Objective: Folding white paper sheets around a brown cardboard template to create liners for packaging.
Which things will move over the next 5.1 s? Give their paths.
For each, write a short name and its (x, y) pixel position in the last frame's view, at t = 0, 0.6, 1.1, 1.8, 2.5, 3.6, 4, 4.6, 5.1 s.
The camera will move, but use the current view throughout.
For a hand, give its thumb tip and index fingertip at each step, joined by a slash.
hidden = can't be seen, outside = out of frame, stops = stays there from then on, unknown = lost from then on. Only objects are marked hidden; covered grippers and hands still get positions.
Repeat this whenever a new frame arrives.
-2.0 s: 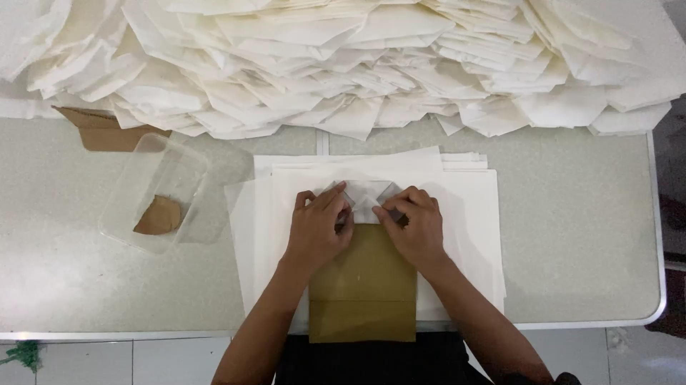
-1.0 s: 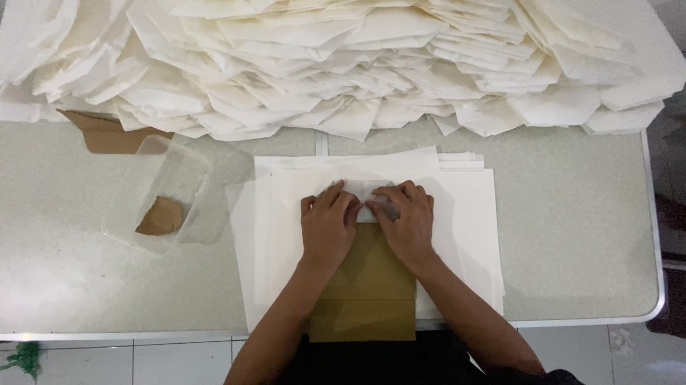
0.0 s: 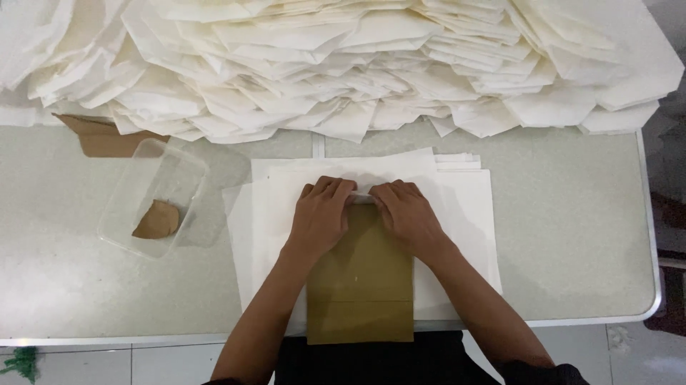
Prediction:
brown cardboard template: (360, 274) (361, 274) (362, 277) (369, 278) (356, 214) (417, 201) (426, 225) (382, 222) (382, 222)
folded white paper liner: (362, 197) (358, 195) (358, 197) (354, 203) (282, 178) (282, 200) (314, 193) (375, 275) (382, 261)
left hand: (348, 198)/(354, 194) (341, 199)/(342, 177) (343, 200)/(320, 175) (324, 189)/(331, 208) (271, 185)/(274, 194) (230, 202)/(237, 213) (232, 185)/(235, 207) (367, 219)/(359, 235) (349, 208)/(344, 217)
right hand: (376, 199)/(372, 198) (374, 194)/(372, 184) (372, 193)/(387, 189) (379, 179)/(382, 205) (414, 184)/(428, 196) (492, 167)/(478, 177) (467, 199)/(457, 197) (389, 212)/(386, 220) (401, 189)/(399, 210)

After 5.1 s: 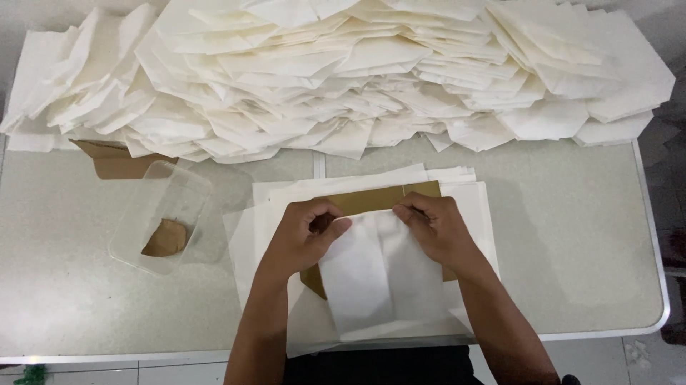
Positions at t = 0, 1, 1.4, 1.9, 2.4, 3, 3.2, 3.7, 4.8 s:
brown cardboard template: (373, 203) (373, 203) (373, 203) (373, 203) (373, 203) (379, 242) (378, 242) (378, 242) (390, 231)
folded white paper liner: (384, 273) (472, 32) outside outside outside outside outside hidden hidden
left hand: (347, 221)/(344, 230) (302, 44)/outside outside (257, 33)/(279, 28) (342, 147)/(338, 128) (355, 237)/(338, 202) (348, 230)/(340, 208) (350, 231)/(330, 201) (350, 175)/(354, 184)
right hand: (398, 201)/(397, 222) (591, 42)/(650, 16) outside (450, 1)/outside (428, 109)/(442, 79) (407, 221)/(419, 201) (408, 222)/(419, 203) (408, 223)/(419, 205) (401, 289)/(383, 253)

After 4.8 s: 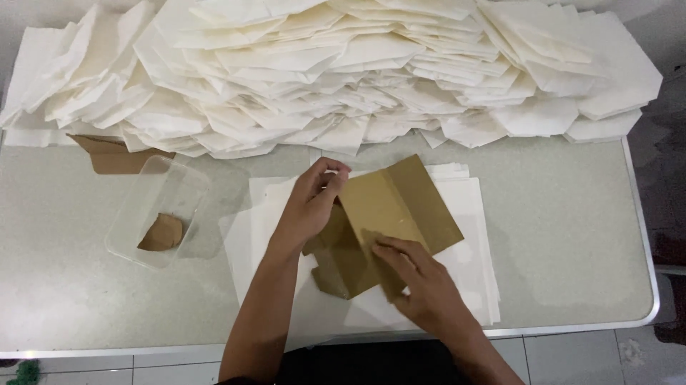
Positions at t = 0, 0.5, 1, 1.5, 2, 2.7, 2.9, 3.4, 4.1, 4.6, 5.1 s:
brown cardboard template: (384, 225) (443, 215) (479, 212) (490, 207) (473, 195) (383, 217) (382, 216) (376, 220) (376, 204) (377, 206) (369, 203)
white paper sheet: (359, 305) (357, 260) (366, 258) (369, 260) (380, 260) (378, 257) (376, 257) (378, 262) (375, 259) (371, 257) (367, 257)
left hand: (345, 169)/(350, 179) (287, 226)/(262, 200) (297, 204)/(282, 198) (285, 209)/(272, 193) (321, 178)/(321, 181) (319, 186)/(316, 171) (314, 194)/(315, 182) (322, 192)/(322, 187) (324, 197)/(317, 176) (283, 197)/(273, 176) (279, 204)/(266, 186)
right hand: (394, 284)/(377, 247) (555, 213)/(566, 218) (611, 207)/(620, 209) (623, 200)/(634, 197) (609, 164)/(620, 161) (411, 136)/(423, 127) (416, 149)/(428, 140) (422, 140)/(433, 138) (418, 141)/(429, 126) (423, 144)/(430, 132) (412, 137)/(419, 124)

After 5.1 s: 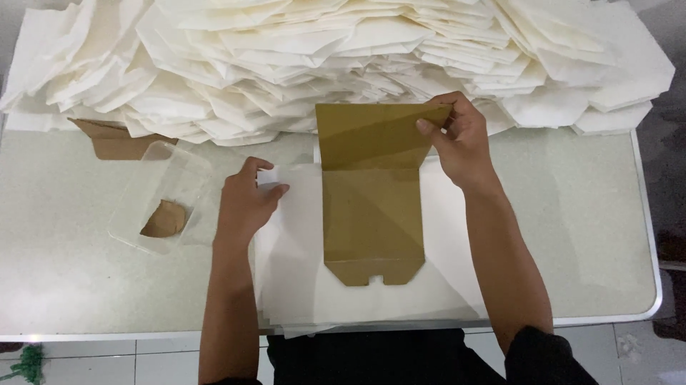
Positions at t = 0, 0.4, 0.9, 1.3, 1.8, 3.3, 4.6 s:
brown cardboard template: (374, 189) (371, 189) (379, 190) (370, 190) (367, 189) (375, 176) (374, 171)
left hand: (283, 191)/(270, 173) (280, 189)/(271, 171) (273, 186)/(263, 170) (271, 188)/(264, 171) (290, 188)/(281, 166) (363, 197)/(366, 188) (389, 225)/(388, 193)

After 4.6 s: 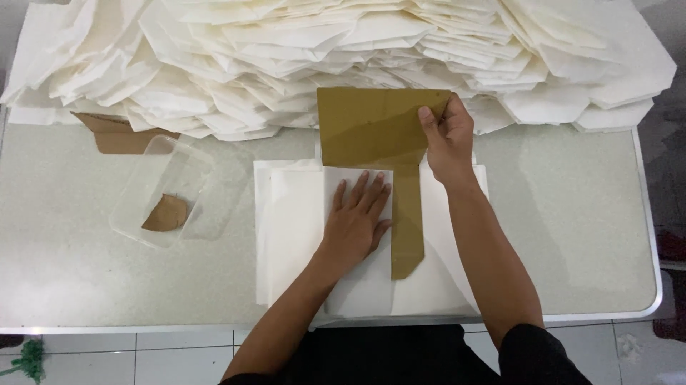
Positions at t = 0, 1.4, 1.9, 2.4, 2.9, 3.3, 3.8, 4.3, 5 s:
left hand: (390, 220)/(389, 188) (323, 195)/(306, 174) (318, 188)/(314, 184) (328, 187)/(316, 184) (344, 213)/(334, 193) (369, 256)/(352, 221) (384, 251)/(362, 215) (355, 216)/(351, 188) (328, 198)/(329, 181)
right hand: (426, 108)/(425, 105) (427, 105)/(425, 102) (430, 110)/(429, 104) (430, 107)/(428, 103) (425, 108)/(423, 106) (425, 107)/(423, 106) (422, 108)/(418, 107) (386, 143)/(437, 98) (358, 195)/(357, 188)

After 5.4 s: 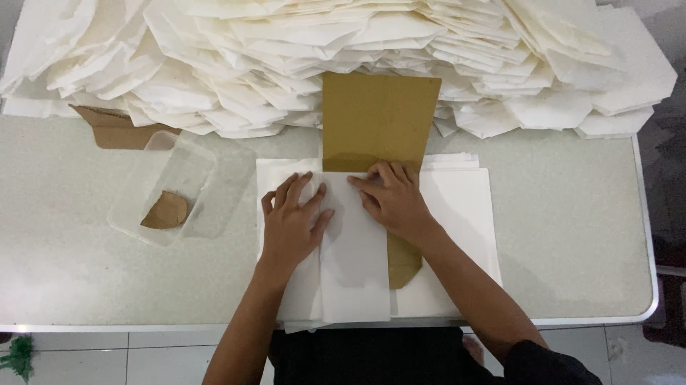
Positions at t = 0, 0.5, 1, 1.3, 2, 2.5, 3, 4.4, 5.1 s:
left hand: (329, 209)/(324, 189) (341, 293)/(326, 295) (325, 210)/(329, 200) (331, 201)/(329, 185) (332, 331)/(338, 251) (372, 243)/(365, 201) (372, 237)/(367, 199) (374, 236)/(368, 199) (386, 271)/(379, 205)
right hand: (362, 192)/(354, 183) (367, 193)/(354, 182) (365, 195)/(354, 185) (364, 194)/(356, 185) (366, 196)/(354, 183) (401, 181)/(391, 172) (437, 192)/(442, 175) (404, 211)/(404, 191) (399, 215)/(384, 198)

